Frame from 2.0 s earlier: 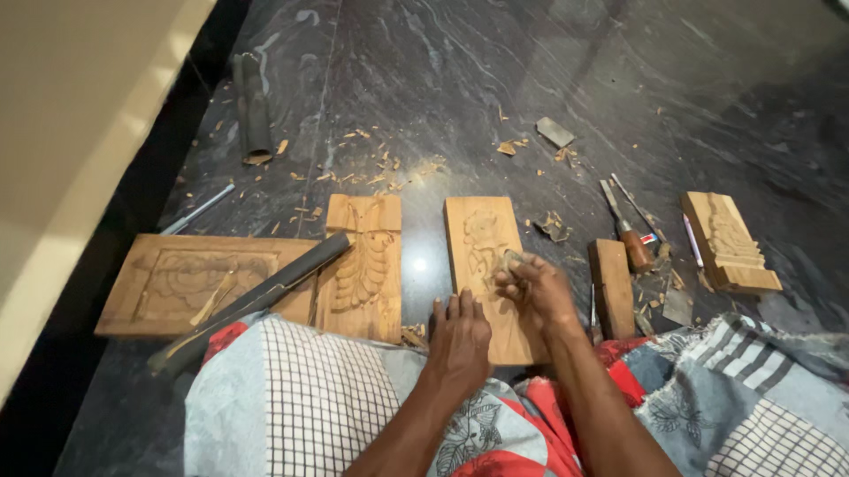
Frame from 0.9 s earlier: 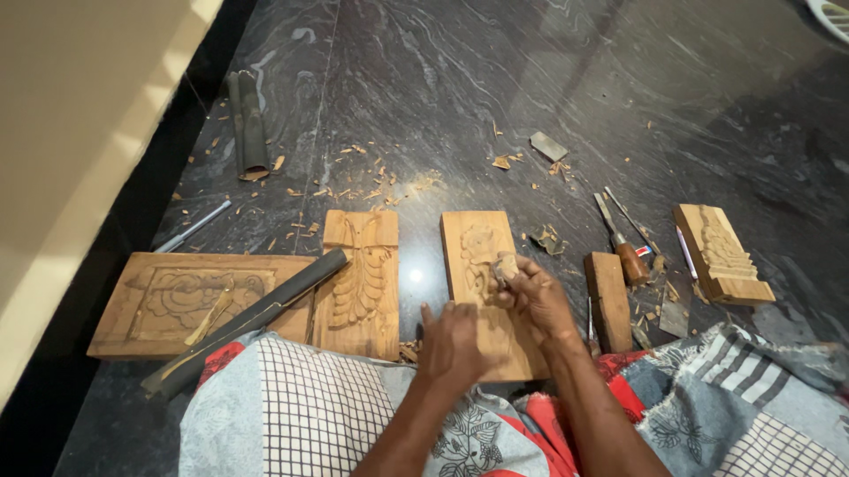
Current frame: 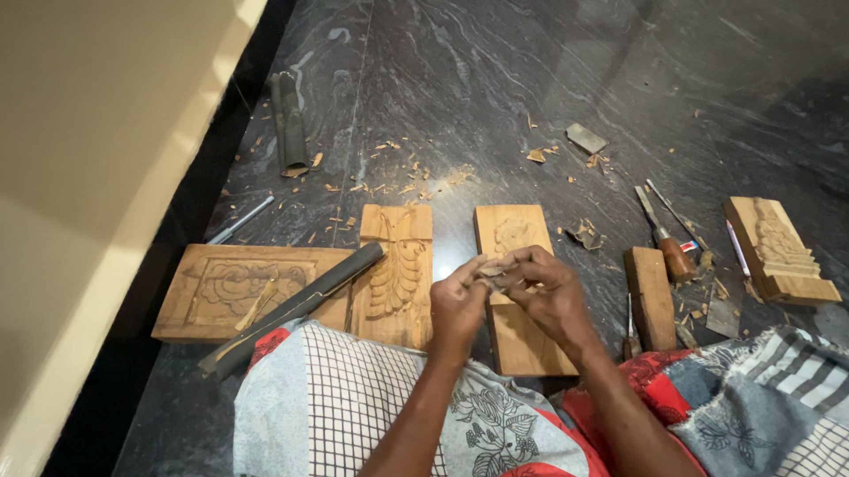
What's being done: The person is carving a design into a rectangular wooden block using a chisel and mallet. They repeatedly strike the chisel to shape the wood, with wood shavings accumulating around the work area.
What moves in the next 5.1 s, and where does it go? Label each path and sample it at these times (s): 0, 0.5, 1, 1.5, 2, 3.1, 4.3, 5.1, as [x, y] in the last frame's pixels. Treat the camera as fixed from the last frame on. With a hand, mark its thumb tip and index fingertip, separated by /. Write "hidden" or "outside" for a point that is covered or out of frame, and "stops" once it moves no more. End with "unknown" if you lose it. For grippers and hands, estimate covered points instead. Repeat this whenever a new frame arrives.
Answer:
small folded piece of sandpaper: [494, 273] [484, 285] [485, 296] [481, 293] [485, 292] [485, 280] [496, 278] [496, 260]
left hand: [483, 283]/[484, 258] [477, 283]/[480, 264] [480, 284]/[491, 287] [472, 284]/[483, 286] [478, 284]/[485, 279] [471, 279]/[475, 275] [460, 269]/[473, 281] [500, 296]/[511, 279]
right hand: [506, 289]/[500, 278] [503, 280]/[503, 273] [491, 299]/[480, 279] [489, 305]/[477, 271] [486, 300]/[480, 269] [483, 290]/[488, 264] [498, 275]/[495, 280] [519, 263]/[512, 276]

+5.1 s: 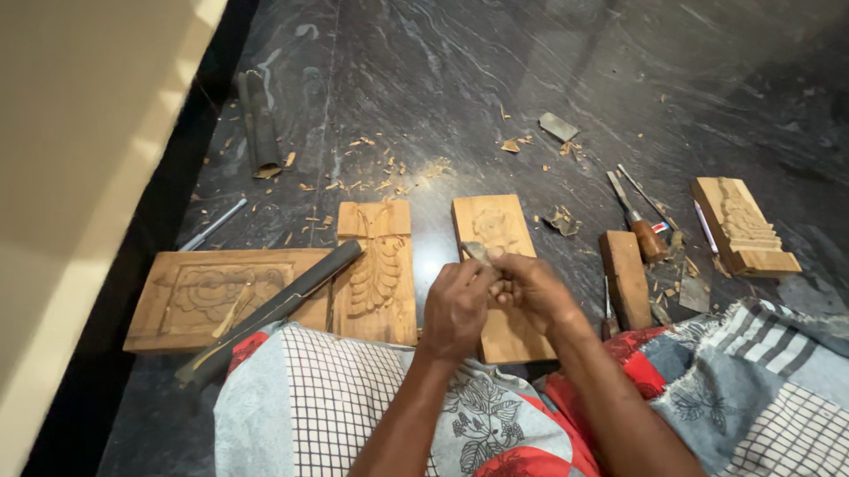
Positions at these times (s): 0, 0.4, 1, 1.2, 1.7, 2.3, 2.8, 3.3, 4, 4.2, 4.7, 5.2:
small folded piece of sandpaper: [476, 254] [510, 247] [482, 250] [480, 250] [480, 248] [478, 250] [474, 244] [475, 262] [472, 242] [496, 227] [482, 259] [486, 268]
left hand: [481, 290]/[491, 272] [503, 304]/[461, 265] [518, 341]/[483, 280] [515, 350]/[499, 294] [523, 363]/[494, 303] [521, 363]/[495, 306] [521, 362]/[498, 309] [508, 362]/[495, 293] [514, 360]/[491, 296] [517, 360]/[490, 298] [511, 361]/[491, 297] [527, 372]/[506, 320]
right hand: [500, 256]/[492, 269] [510, 256]/[510, 263] [487, 261]/[494, 258] [482, 259]/[491, 255] [484, 257]/[489, 250] [483, 257]/[493, 255] [486, 255]/[492, 259] [472, 257]/[481, 261] [481, 251]/[485, 253] [506, 239]/[505, 245] [492, 271]/[501, 271] [482, 270]/[491, 266]

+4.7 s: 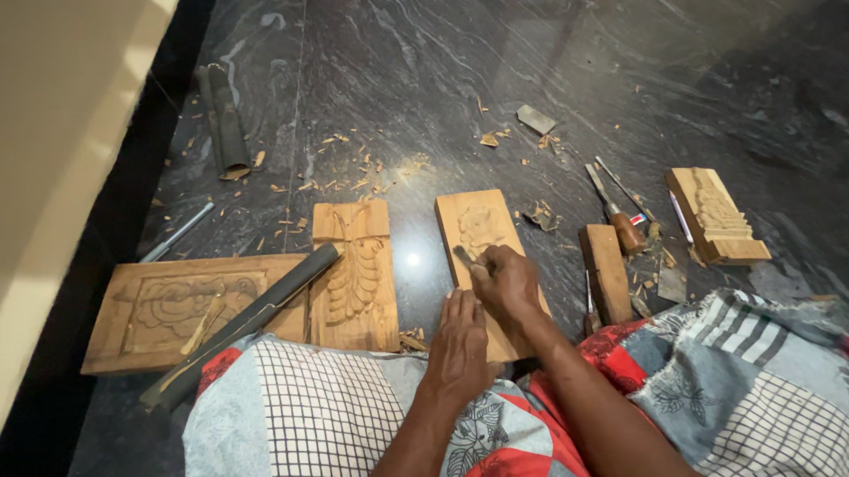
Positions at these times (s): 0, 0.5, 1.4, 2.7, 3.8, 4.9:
left hand: [498, 363]/[477, 300] [514, 374]/[492, 321] [510, 363]/[492, 313] [528, 371]/[504, 308] [520, 375]/[493, 323] [515, 366]/[492, 321]
right hand: [477, 271]/[486, 271] [467, 270]/[475, 266] [464, 258]/[480, 264] [470, 263]/[479, 260] [476, 281]/[486, 279] [473, 272]/[484, 271]

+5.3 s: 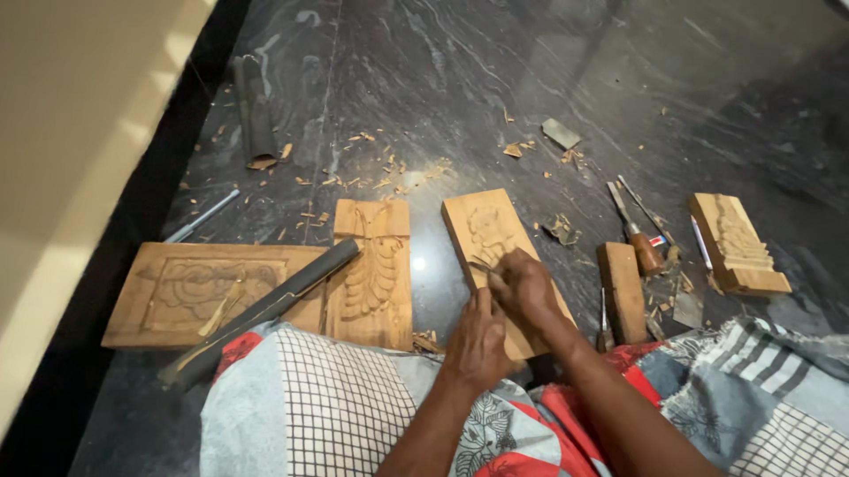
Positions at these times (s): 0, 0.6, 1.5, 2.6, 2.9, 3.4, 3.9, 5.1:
small folded piece of sandpaper: [480, 268] [477, 266] [477, 254] [472, 237] [540, 270] [498, 250] [467, 247] [465, 249]
left hand: [524, 363]/[501, 295] [524, 361]/[505, 302] [529, 362]/[509, 322] [526, 367]/[503, 307] [518, 370]/[503, 318] [517, 368]/[507, 309] [511, 362]/[506, 334] [515, 379]/[505, 356]
right hand: [499, 280]/[508, 280] [486, 275]/[495, 272] [482, 263]/[491, 262] [485, 243]/[491, 242] [546, 263]/[548, 270] [505, 257]/[507, 260] [479, 260]/[491, 262] [477, 256]/[486, 258]

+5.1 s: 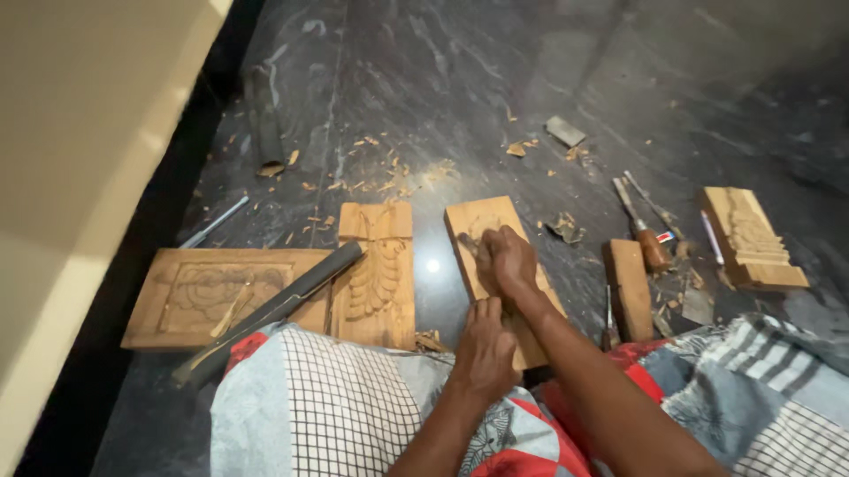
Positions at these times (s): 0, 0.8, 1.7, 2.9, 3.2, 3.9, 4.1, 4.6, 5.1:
small folded piece of sandpaper: [470, 244] [577, 265] [525, 271] [489, 281] [483, 280] [486, 292] [488, 276] [482, 282] [483, 295]
wooden block with flower carving: [501, 280] [511, 308] [498, 305] [500, 312] stops
left hand: [518, 370]/[508, 348] [482, 373]/[495, 338] [531, 400]/[491, 335] [540, 408]/[495, 333] [540, 397]/[503, 332] [542, 405]/[498, 327] [541, 407]/[496, 329] [541, 409]/[499, 330] [544, 405]/[501, 323]
right hand: [482, 250]/[490, 252] [574, 269]/[579, 276] [532, 282]/[537, 287] [504, 286]/[507, 291] [500, 286]/[504, 288] [502, 288]/[505, 290] [504, 288]/[506, 291] [500, 290]/[504, 293] [500, 294]/[503, 296]

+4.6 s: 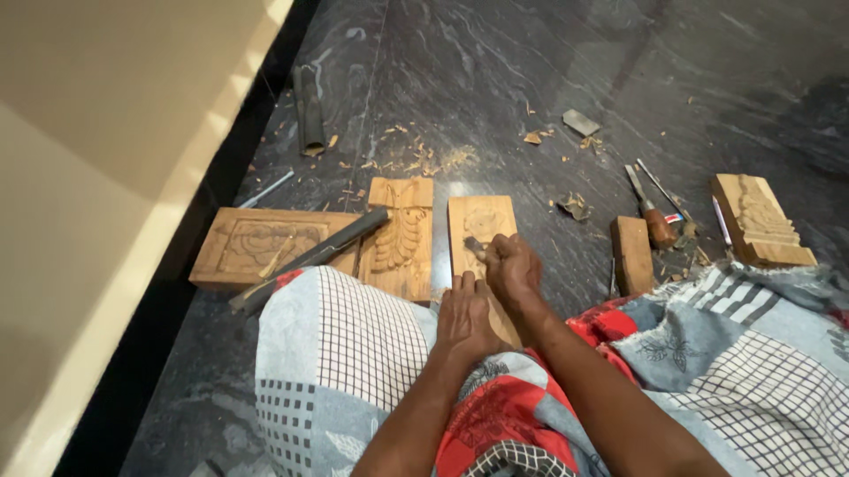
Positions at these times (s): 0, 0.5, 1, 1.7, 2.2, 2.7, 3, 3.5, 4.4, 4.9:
small folded piece of sandpaper: [475, 246] [477, 259] [481, 254] [482, 243] [478, 252] [480, 254] [478, 255] [504, 233] [477, 244] [471, 255]
right hand: [491, 253]/[494, 257] [491, 258]/[495, 260] [489, 249]/[498, 259] [494, 247]/[498, 255] [489, 258]/[496, 263] [487, 256]/[494, 265] [479, 261]/[490, 265] [507, 237]/[516, 233] [479, 255]/[491, 258] [476, 261]/[488, 266]

